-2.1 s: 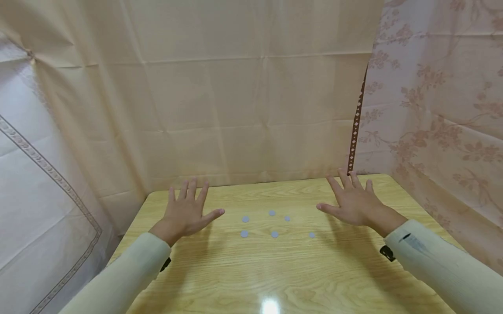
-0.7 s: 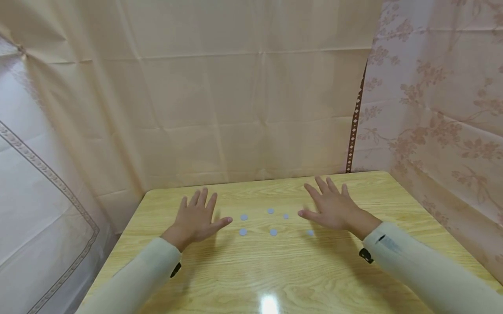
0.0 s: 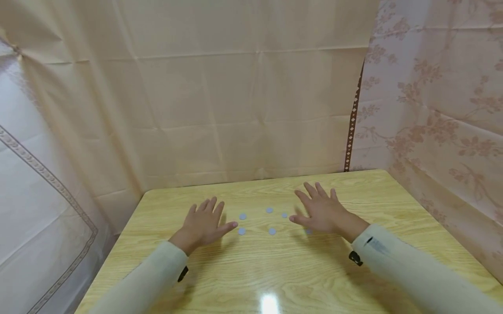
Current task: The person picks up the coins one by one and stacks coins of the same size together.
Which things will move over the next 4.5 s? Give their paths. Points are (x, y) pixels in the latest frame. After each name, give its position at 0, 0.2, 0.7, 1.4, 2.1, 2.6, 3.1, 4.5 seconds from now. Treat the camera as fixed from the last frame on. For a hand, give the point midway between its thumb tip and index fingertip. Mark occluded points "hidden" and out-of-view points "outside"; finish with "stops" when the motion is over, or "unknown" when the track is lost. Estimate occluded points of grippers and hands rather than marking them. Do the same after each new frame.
left hand: (230, 213) (232, 215) (234, 217) (237, 218) (238, 222) (238, 225) (238, 227) (239, 233)
right hand: (294, 203) (291, 205) (283, 209) (271, 212) (263, 216) (256, 220) (250, 227) (244, 232)

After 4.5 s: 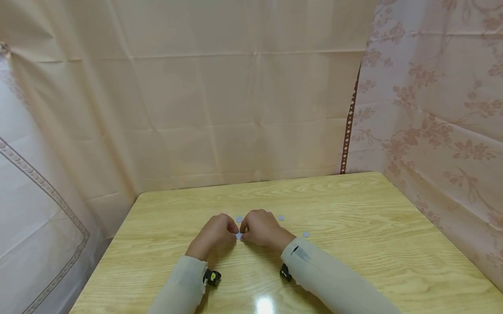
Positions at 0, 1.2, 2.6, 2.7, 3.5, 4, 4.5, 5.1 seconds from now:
large silver coin: (239, 235) (240, 236) (256, 252) (257, 254) (268, 266) (269, 271) stops
left hand: (236, 236) (238, 237) (253, 253) (255, 255) (265, 266) (267, 271) stops
right hand: (241, 235) (242, 236) (260, 251) (262, 253) (272, 266) (275, 269) stops

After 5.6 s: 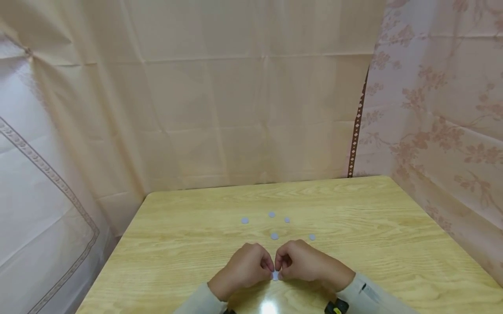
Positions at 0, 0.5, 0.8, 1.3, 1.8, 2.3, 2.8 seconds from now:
left hand: (273, 275) (272, 275) (272, 276) (265, 265) (256, 231) (241, 193) (237, 200)

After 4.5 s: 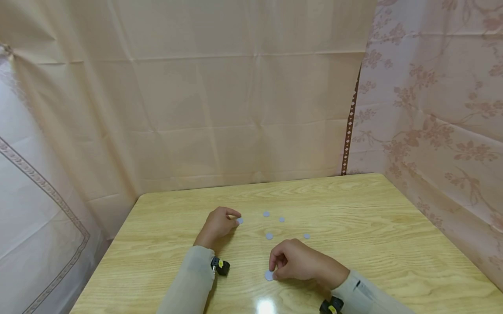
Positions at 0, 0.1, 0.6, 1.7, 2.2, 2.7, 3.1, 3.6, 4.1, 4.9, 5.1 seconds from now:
large silver coin: (240, 221) (240, 221) (240, 221) (241, 220) (243, 219) (244, 215) (248, 214) (249, 218) (252, 227) (257, 239) (257, 240)
left hand: (241, 219) (241, 219) (241, 221) (244, 220) (245, 219) (246, 215) (250, 214) (251, 217) (253, 227) (257, 239) (257, 239)

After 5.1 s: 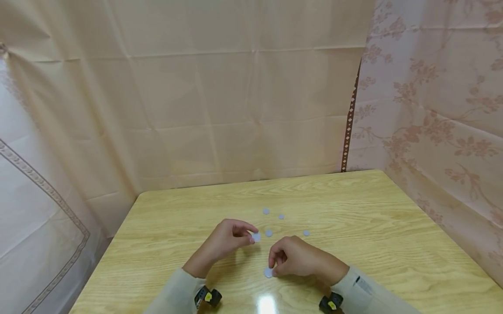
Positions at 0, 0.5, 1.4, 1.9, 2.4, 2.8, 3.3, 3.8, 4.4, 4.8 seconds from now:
large silver coin: (256, 237) (257, 239) (261, 252) (262, 255) (261, 256) stops
left hand: (256, 236) (257, 239) (261, 250) (262, 255) stops

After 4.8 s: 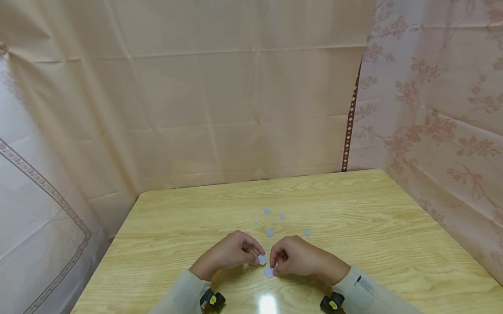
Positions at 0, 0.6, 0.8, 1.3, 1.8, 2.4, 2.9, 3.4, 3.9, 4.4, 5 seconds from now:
large silver coin: (262, 259) (264, 264) (265, 265) (266, 268) (268, 269) (268, 271) (269, 272) (268, 272) (267, 272) (261, 269) (250, 261)
left hand: (262, 258) (263, 263) (263, 264) (265, 268) (265, 271) (266, 272) (266, 273) (265, 274) (264, 273) (258, 271) (248, 263)

